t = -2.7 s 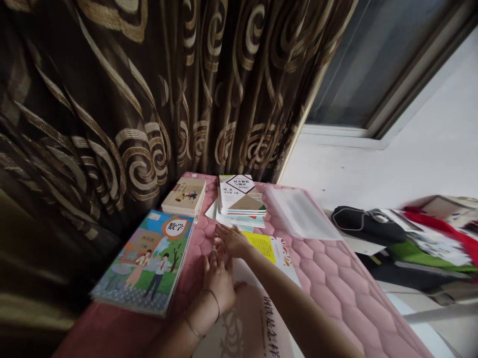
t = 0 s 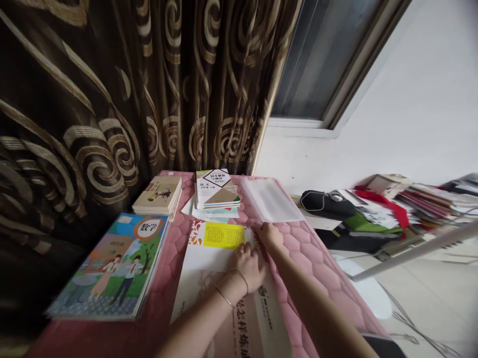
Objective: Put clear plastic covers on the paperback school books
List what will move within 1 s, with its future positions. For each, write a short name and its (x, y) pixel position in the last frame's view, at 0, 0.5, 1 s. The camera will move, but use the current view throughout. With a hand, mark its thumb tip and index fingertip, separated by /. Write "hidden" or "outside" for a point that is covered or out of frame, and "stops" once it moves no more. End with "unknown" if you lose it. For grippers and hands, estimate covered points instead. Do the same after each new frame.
left hand: (264, 262)/(254, 248) (221, 241)/(223, 228) (214, 243)/(200, 222)
right hand: (255, 225)/(262, 229) (216, 234)/(216, 224) (239, 237)/(245, 227)

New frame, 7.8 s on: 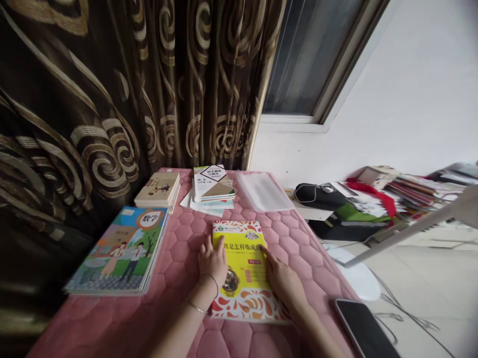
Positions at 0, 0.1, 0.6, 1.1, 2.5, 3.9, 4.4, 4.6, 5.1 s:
yellow paperback book: (245, 271) (245, 270) (223, 263) (216, 262) (224, 264) (221, 264) stops
clear plastic book cover: (245, 271) (245, 270) (223, 263) (216, 262) (224, 264) (221, 264) stops
left hand: (223, 250)/(225, 237) (219, 250)/(221, 238) (204, 245)/(204, 232) (262, 300)/(249, 268) (237, 235)/(235, 221) (206, 233)/(204, 221) (206, 329)/(223, 295) (198, 330)/(214, 296) (187, 323)/(196, 293)
right hand: (271, 261)/(264, 248) (272, 261)/(264, 247) (249, 256)/(243, 242) (247, 256)/(241, 242) (242, 242)/(238, 230) (229, 230)/(236, 220) (208, 331)/(214, 292) (220, 339)/(227, 299) (242, 333)/(247, 303)

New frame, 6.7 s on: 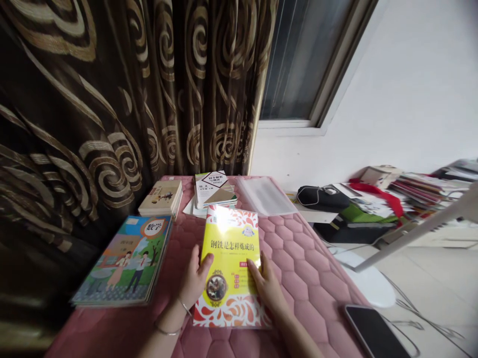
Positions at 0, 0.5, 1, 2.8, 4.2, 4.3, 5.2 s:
yellow paperback book: (232, 264) (234, 262) (232, 252) (234, 277) (230, 278) (231, 277) (230, 274)
clear plastic book cover: (232, 264) (233, 262) (232, 252) (222, 220) (231, 271) (230, 269) (229, 255)
right hand: (251, 259)/(250, 252) (252, 254)/(249, 253) (252, 280)/(234, 273) (245, 205)/(242, 207) (265, 315)/(248, 292) (267, 315)/(248, 293) (253, 295)/(242, 280)

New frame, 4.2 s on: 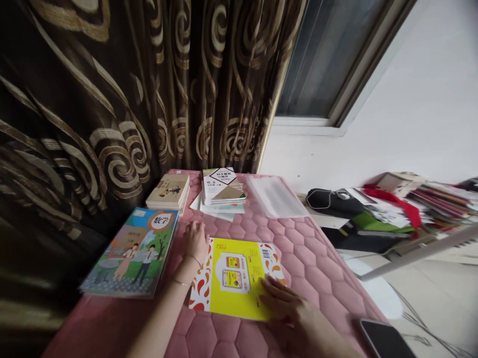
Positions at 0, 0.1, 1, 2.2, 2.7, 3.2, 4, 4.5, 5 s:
clear plastic book cover: (238, 271) (238, 269) (238, 256) (241, 239) (237, 235) (238, 226) (235, 223) (232, 225) (231, 214)
left hand: (206, 235)/(207, 229) (216, 251)/(219, 244) (219, 279)/(222, 282) (243, 323)/(246, 306) (200, 232)/(203, 231) (213, 208)/(212, 209) (213, 221)/(210, 218) (209, 237)/(203, 227) (209, 232)/(205, 224)
right hand: (274, 320)/(256, 295) (275, 321)/(256, 296) (264, 299)/(252, 283) (228, 252)/(228, 227) (226, 251)/(220, 237) (221, 264)/(220, 238) (219, 263)/(222, 238) (249, 243)/(246, 232) (262, 229)/(267, 221)

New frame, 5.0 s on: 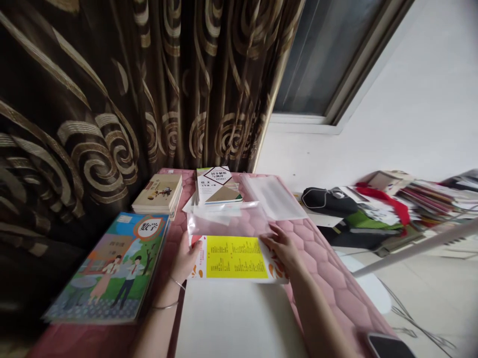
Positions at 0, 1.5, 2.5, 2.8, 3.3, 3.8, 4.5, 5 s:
yellow paperback book: (235, 296) (237, 297) (237, 290) (238, 290) (238, 289) (237, 286) stops
clear plastic book cover: (226, 219) (233, 220) (236, 217) (236, 217) (237, 215) (236, 215) (238, 213) (239, 212)
right hand: (260, 235)/(265, 225) (272, 240)/(271, 249) (273, 243)/(271, 248) stops

